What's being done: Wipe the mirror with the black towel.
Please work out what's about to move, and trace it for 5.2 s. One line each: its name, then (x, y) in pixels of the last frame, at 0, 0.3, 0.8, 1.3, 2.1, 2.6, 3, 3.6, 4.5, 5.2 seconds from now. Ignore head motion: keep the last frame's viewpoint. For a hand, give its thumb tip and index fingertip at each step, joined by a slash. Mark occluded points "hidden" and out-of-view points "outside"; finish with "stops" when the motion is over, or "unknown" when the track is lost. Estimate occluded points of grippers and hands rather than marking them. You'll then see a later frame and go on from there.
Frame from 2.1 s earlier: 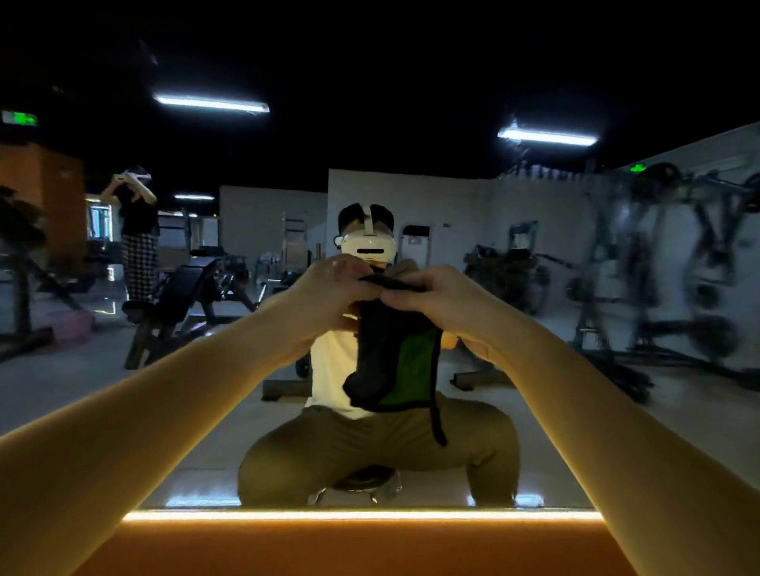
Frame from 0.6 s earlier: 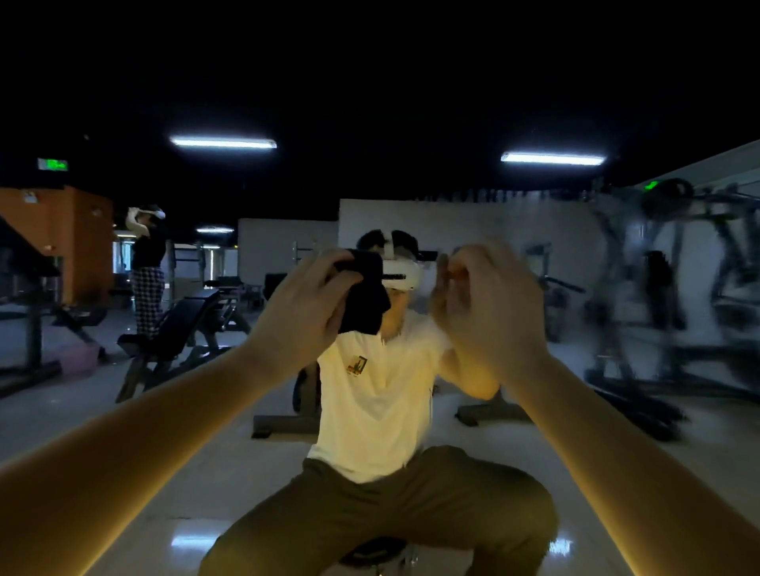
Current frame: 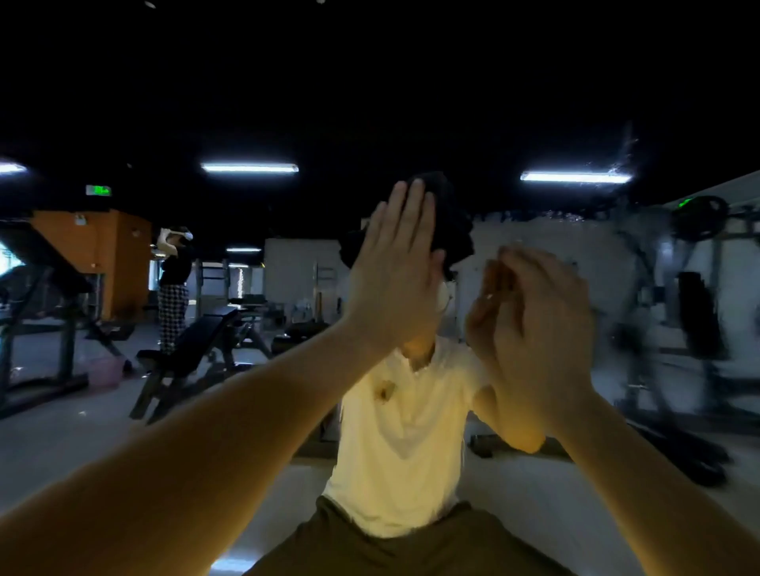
black towel: (422, 226) (468, 253) (232, 283) (479, 346) (353, 424) (413, 444) (267, 509) (437, 523) outside outside
left hand: (442, 249)/(418, 198) (483, 287)/(473, 229) (286, 307)/(223, 248) (518, 388)/(488, 315) (410, 451)/(340, 393) (433, 478)/(409, 418) (327, 502)/(235, 475) (434, 559)/(428, 499) outside outside
right hand: (518, 291)/(507, 262) (498, 300)/(507, 265) (450, 360)/(456, 316) (530, 405)/(534, 349) (518, 500)/(512, 433) (538, 517)/(524, 447) (504, 532)/(495, 466) (525, 523)/(507, 468) outside/(487, 550) outside/(507, 541)

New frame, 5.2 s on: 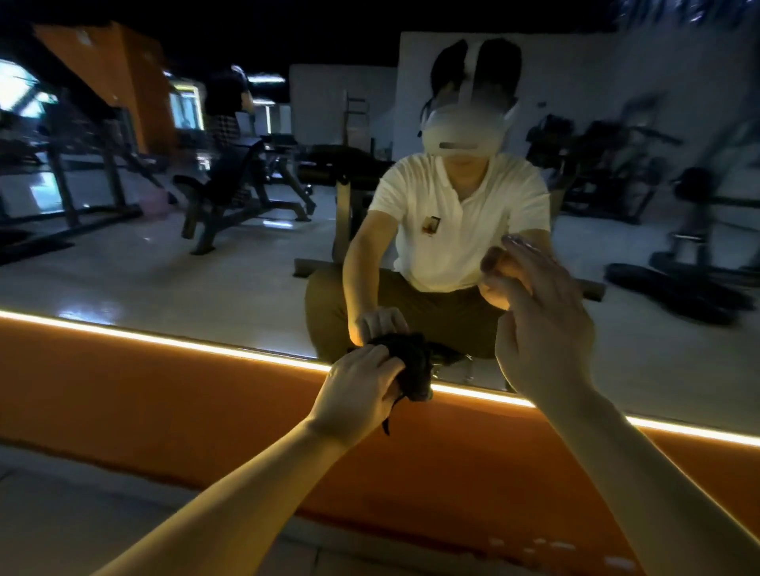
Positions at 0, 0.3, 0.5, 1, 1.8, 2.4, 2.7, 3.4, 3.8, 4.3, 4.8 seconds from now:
black towel: (404, 363) (494, 380) (529, 380) (422, 289) (432, 238) (684, 212) (553, 182) (719, 73) (624, 1) outside outside
left hand: (396, 389)/(401, 368) (482, 405)/(493, 387) (511, 404)/(529, 380) (419, 314)/(412, 269) (427, 250)/(407, 201) (655, 237)/(690, 161) (551, 216)/(551, 138) (717, 108)/(729, 4) (618, 45)/outside outside outside
right hand: (512, 306)/(491, 280) (617, 315)/(604, 268) (652, 314)/(638, 265) (616, 286)/(634, 224) (679, 258)/(685, 203) (759, 231)/outside (702, 227)/(711, 166) outside/(756, 108) outside outside outside

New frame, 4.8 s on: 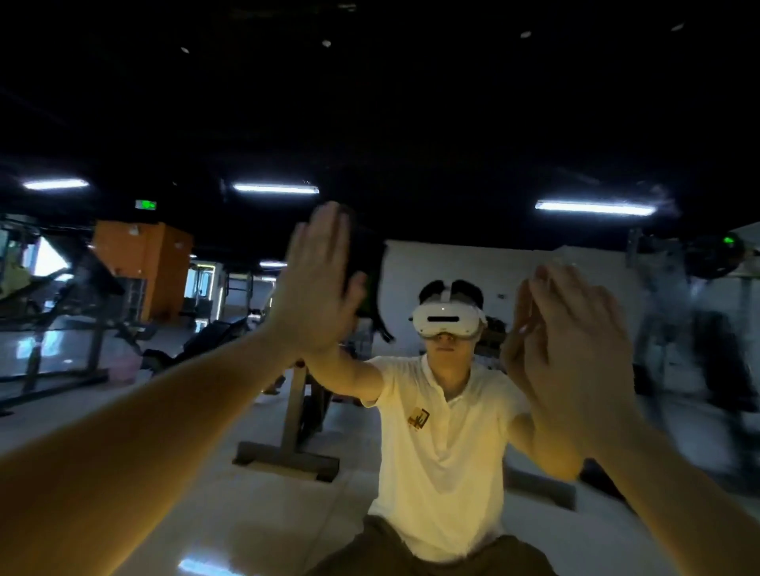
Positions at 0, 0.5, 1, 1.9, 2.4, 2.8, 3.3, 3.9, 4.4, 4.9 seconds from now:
black towel: (353, 261) (504, 249) (398, 263) (585, 275) (569, 317) (414, 350) (658, 413) (382, 440) (613, 485) (484, 506)
left hand: (361, 270)/(339, 217) (516, 261)/(487, 205) (407, 274)/(383, 220) (592, 291)/(567, 230) (568, 335)/(551, 271) (423, 354)/(384, 307) (655, 433)/(633, 367) (392, 446)/(352, 393) (624, 505)/(591, 433) (493, 523)/(464, 453)
right hand: (538, 324)/(540, 286) (581, 322)/(570, 285) (528, 313)/(529, 278) (684, 358)/(678, 311) (634, 386)/(625, 339) (625, 426)/(622, 368) (668, 484)/(676, 425) (632, 524)/(627, 461) (699, 563)/(683, 488) outside/(644, 517)

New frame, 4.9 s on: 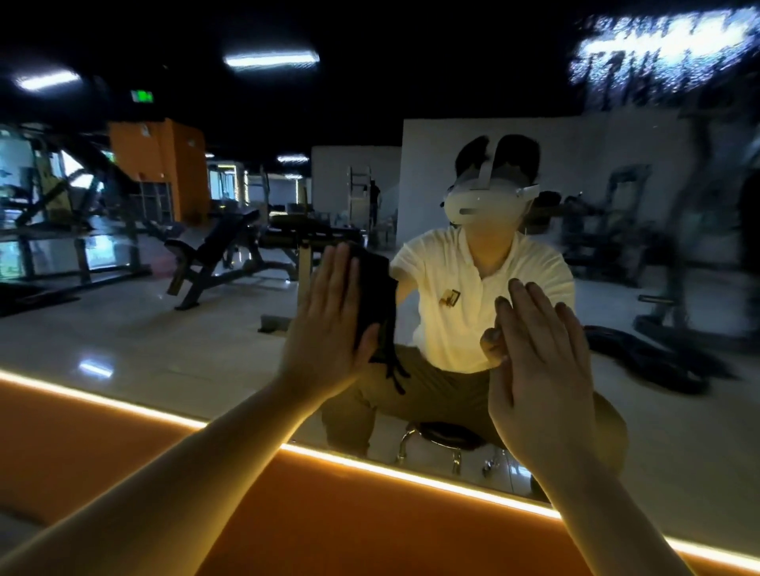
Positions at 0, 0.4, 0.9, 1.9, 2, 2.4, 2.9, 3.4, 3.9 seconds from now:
black towel: (366, 300) (336, 317) (494, 344) (484, 403) (493, 412) (310, 378) (332, 379) (264, 403) (282, 426)
left hand: (374, 314)/(349, 257) (346, 328)/(309, 281) (494, 367)/(480, 307) (490, 435)/(475, 378) (494, 446)/(490, 389) (319, 400)/(298, 347) (324, 416)/(328, 368) (243, 433)/(256, 419) (266, 461)/(269, 460)
right hand: (506, 353)/(510, 301) (506, 366)/(510, 309) (539, 361)/(534, 308) (525, 385)/(519, 333) (529, 387)/(519, 336) (493, 381)/(488, 340) (471, 401)/(460, 368) (462, 398)/(453, 371) (464, 402)/(453, 372)

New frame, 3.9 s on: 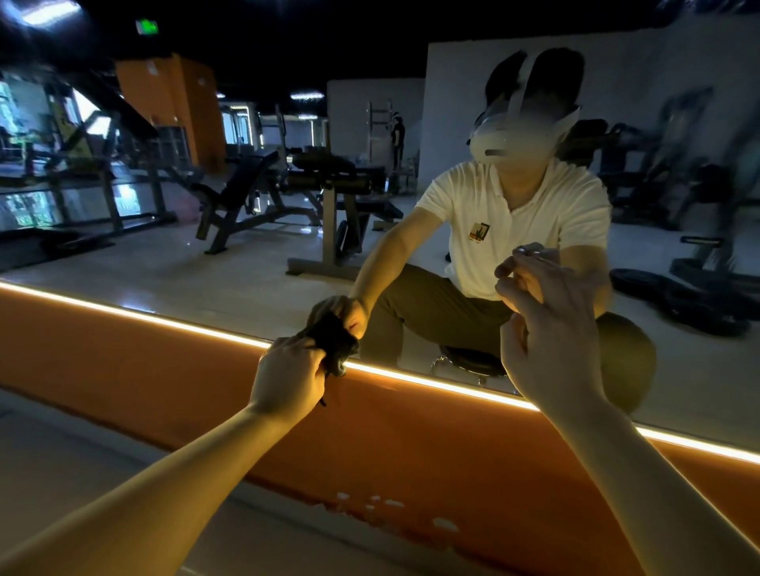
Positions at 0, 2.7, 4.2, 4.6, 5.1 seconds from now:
black towel: (330, 343) (543, 347) (625, 298) outside (520, 212)
left hand: (317, 373)/(320, 372) (508, 374)/(549, 333) (632, 319)/(629, 257) outside (533, 224)/(501, 166)
right hand: (516, 312)/(503, 286) outside outside outside outside

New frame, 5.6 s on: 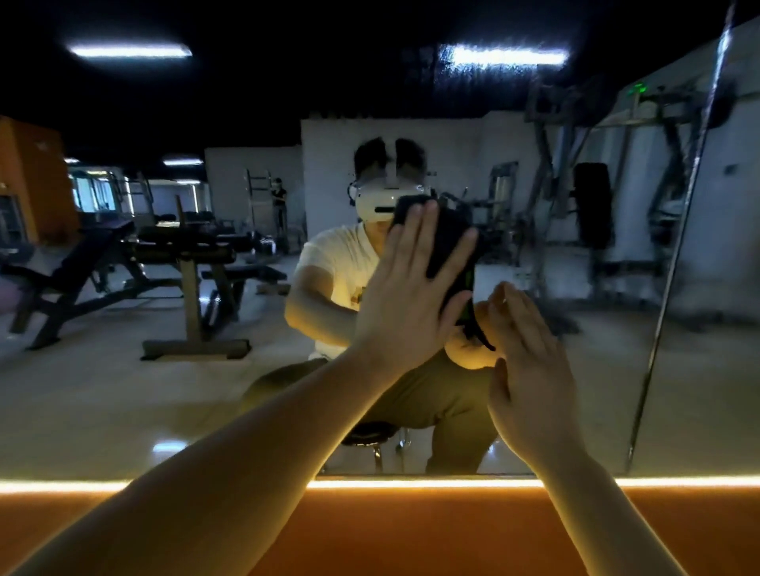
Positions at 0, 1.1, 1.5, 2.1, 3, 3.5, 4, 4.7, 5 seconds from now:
black towel: (442, 255) (416, 198) (433, 189) (342, 103) (207, 103) (508, 83) (469, 39) (635, 163) (406, 133)
left hand: (467, 286)/(463, 226) (440, 229)/(417, 156) (441, 233)/(440, 156) (381, 127)/(331, 54) (238, 96)/(165, 45) (533, 129)/(519, 43) (500, 66)/outside (627, 200)/(654, 136) (430, 142)/(397, 76)
right hand: (502, 356)/(494, 300) (498, 245)/(506, 194) (520, 216)/(516, 168) (516, 176)/(519, 127) (475, 135)/(498, 85) (574, 172)/(570, 118) (726, 136)/(755, 85) (734, 158)/(751, 96) (725, 163)/(744, 106)

